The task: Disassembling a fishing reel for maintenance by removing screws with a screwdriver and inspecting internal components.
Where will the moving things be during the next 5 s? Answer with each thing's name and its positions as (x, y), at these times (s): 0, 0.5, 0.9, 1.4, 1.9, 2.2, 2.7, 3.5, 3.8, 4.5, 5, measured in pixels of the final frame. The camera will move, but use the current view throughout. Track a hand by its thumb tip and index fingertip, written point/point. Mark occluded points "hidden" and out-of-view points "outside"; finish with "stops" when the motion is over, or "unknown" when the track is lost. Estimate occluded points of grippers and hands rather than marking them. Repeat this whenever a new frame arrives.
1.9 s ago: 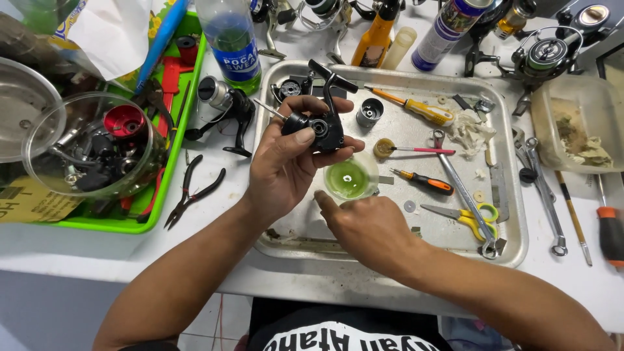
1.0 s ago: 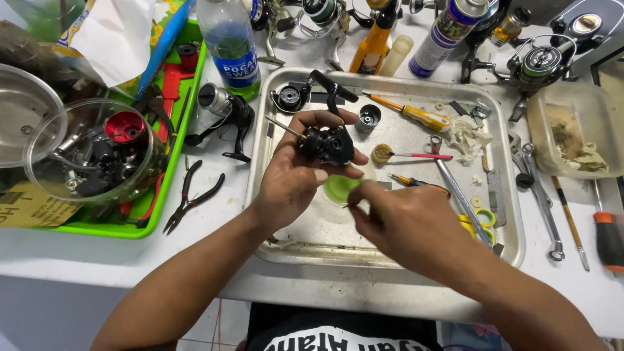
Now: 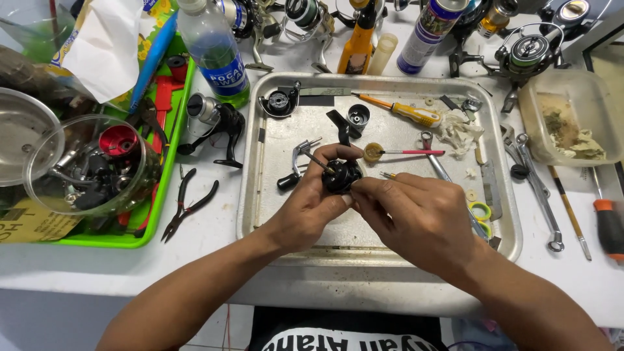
black fishing reel body: (341, 175) (335, 164) (333, 164) (326, 157) (341, 175) (351, 187) (350, 189) (350, 190) (349, 188) stops
small black and orange screwdriver: (388, 175) (388, 175) (388, 175) (405, 182) (442, 146) (429, 178) (425, 177) (425, 181) (426, 181) (428, 193) (418, 201)
left hand: (352, 196)/(358, 156) (340, 184)/(344, 147) (336, 176)/(342, 149) (327, 169)/(334, 139) (343, 195)/(352, 155) (351, 211)/(365, 170) (353, 213)/(365, 175) (364, 213)/(371, 176) (364, 211)/(368, 174) (358, 207)/(364, 169) (361, 209)/(367, 169)
right hand: (355, 191)/(359, 190) (361, 201)/(336, 173) (391, 187)/(362, 156) (414, 194)/(420, 174) (439, 164)/(439, 134) (424, 184)/(427, 158) (422, 181)/(424, 153) (426, 196)/(441, 165) (430, 196)/(449, 163) (424, 201)/(431, 178) (412, 206)/(418, 187)

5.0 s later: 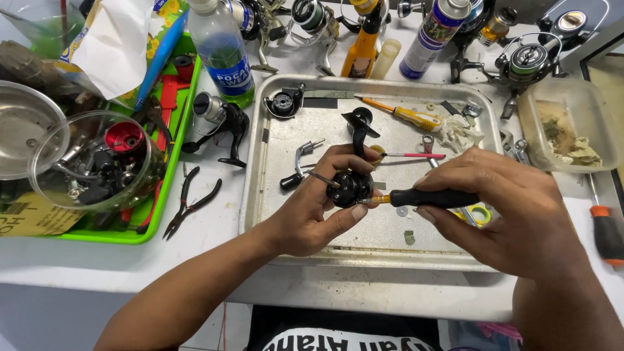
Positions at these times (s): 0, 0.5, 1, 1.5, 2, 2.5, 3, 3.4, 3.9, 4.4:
black fishing reel body: (351, 185) (351, 187) (347, 179) (346, 176) (347, 177) (326, 152) (321, 150) (321, 150) (324, 153) (344, 172)
small black and orange screwdriver: (425, 198) (420, 205) (416, 209) (413, 203) (414, 197) (440, 199) (348, 248) (345, 253) (353, 239) (413, 190)
left hand: (365, 209)/(371, 170) (363, 208)/(371, 172) (364, 196)/(366, 165) (361, 194)/(361, 158) (359, 197)/(362, 160) (339, 169)/(336, 137) (336, 162)/(333, 134) (337, 164)/(333, 135) (333, 168)/(331, 136) (349, 193)/(354, 151)
right hand: (415, 206)/(421, 187) (422, 223)/(438, 184) (419, 225)/(440, 193) (417, 219)/(432, 189) (412, 224)/(451, 197) (414, 207)/(431, 196) (349, 249)/(343, 243) (341, 251)/(335, 251) (338, 241)/(331, 238) (375, 191)/(372, 178)

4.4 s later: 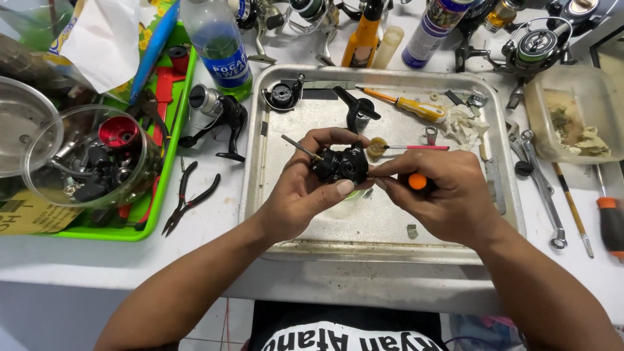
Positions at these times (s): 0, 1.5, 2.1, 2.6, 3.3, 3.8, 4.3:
black fishing reel body: (344, 164) (339, 159) (342, 162) (346, 169) (350, 171) (353, 176) (355, 176)
small black and orange screwdriver: (416, 181) (396, 206) (395, 209) (397, 205) (400, 201) (443, 187) (501, 169)
left hand: (350, 186)/(355, 142) (340, 174)/(347, 141) (343, 180)/(350, 144) (352, 189)/(357, 151) (356, 190)/(364, 154) (362, 197)/(367, 159) (362, 195)/(371, 159)
right hand: (376, 183)/(373, 170) (368, 181)/(369, 171) (373, 183)/(371, 174) (379, 183)/(380, 182) (383, 187)/(382, 180) (380, 182)/(395, 199) (490, 159)/(478, 138)

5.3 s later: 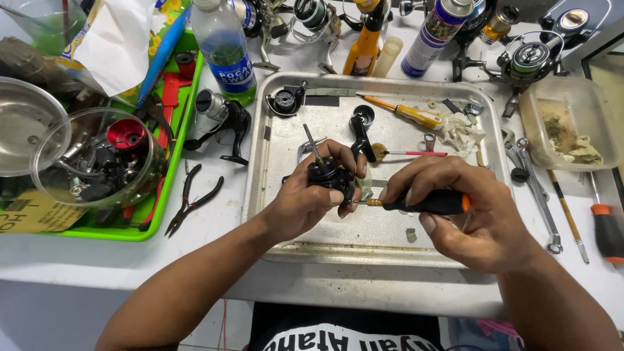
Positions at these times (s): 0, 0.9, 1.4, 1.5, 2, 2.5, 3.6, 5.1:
black fishing reel body: (334, 176) (336, 177) (335, 174) (335, 174) (336, 180) (338, 186) (335, 183) (290, 141)
small black and orange screwdriver: (421, 203) (410, 199) (406, 204) (408, 206) (415, 209) (416, 215) (422, 216) (369, 232)
left hand: (339, 198)/(348, 169) (346, 199)/(352, 171) (347, 195)/(352, 169) (346, 194)/(350, 169) (346, 201)/(355, 174) (346, 209)/(358, 182) (343, 205)/(353, 180) (295, 153)/(300, 134)
right hand: (423, 215)/(412, 200) (421, 213)/(430, 183) (410, 217)/(429, 193) (402, 217)/(453, 204) (406, 218)/(402, 203) (411, 226)/(406, 205) (418, 227)/(412, 209) (377, 243)/(385, 235)

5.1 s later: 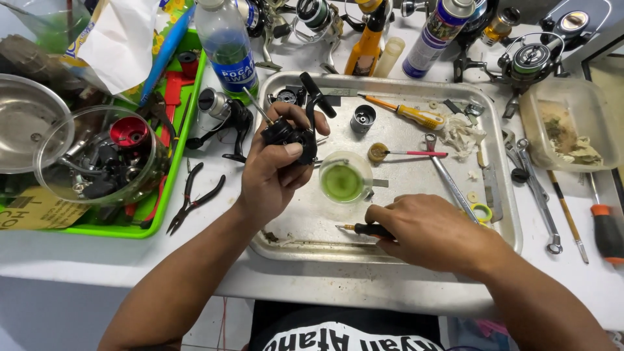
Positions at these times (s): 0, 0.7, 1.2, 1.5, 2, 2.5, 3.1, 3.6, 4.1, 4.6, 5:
black fishing reel body: (293, 138) (310, 151) (315, 160) (309, 153) (315, 156) (321, 167) (304, 150) (333, 178) (322, 165) (315, 157) (319, 166)
small black and orange screwdriver: (371, 230) (372, 243) stops
yellow screwdriver with orange shaft: (402, 110) (402, 110) (396, 105) (428, 95) (412, 129) (390, 157) (401, 156) (418, 183) (456, 154) (446, 157) (428, 167)
left hand: (298, 150)/(303, 131) (308, 166)/(328, 126) (283, 141)/(334, 132) (276, 127)/(327, 131) (321, 151)/(333, 144) (356, 175)/(357, 154) (333, 150)/(336, 142) (368, 193)/(368, 176) (354, 170)/(357, 162) (348, 163)/(348, 156) (353, 168)/(351, 158)
right hand: (379, 241)/(386, 233) (410, 121)/(416, 103) (403, 118)/(405, 100) (429, 119)/(424, 97) (397, 139)/(398, 141) (380, 169)/(373, 160) (373, 177)/(372, 145) (371, 203)/(371, 197) (395, 170)/(396, 157) (397, 174)/(394, 165) (403, 178)/(403, 171)

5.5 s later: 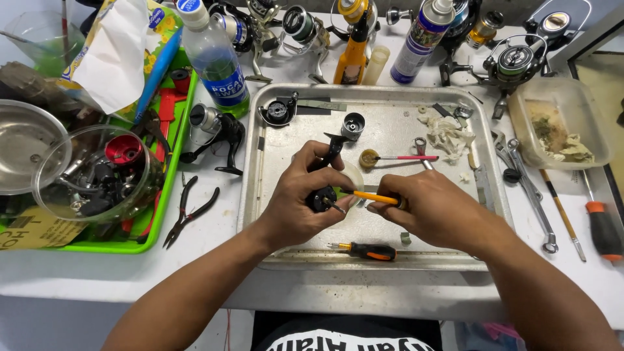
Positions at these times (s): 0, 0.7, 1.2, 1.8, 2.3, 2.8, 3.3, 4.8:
black fishing reel body: (323, 195) (301, 175) (299, 169) (300, 172) (302, 173) (302, 173) (304, 172) (296, 176)
yellow screwdriver with orange shaft: (396, 202) (396, 187) (396, 177) (391, 179) (392, 181) (390, 182) (389, 185) (385, 179)
left hand: (355, 200)/(354, 190) (324, 193)/(323, 163) (290, 167)/(314, 150) (298, 170)/(319, 155) (301, 169)/(320, 154) (303, 169)/(324, 155) (314, 181)/(329, 155) (312, 193)/(321, 157)
right hand: (379, 205)/(387, 205) (406, 207)/(399, 161) (409, 190)/(411, 165) (402, 192)/(408, 173) (404, 192)/(408, 173) (400, 191)/(406, 176) (396, 203)/(395, 166) (391, 191)/(400, 172)

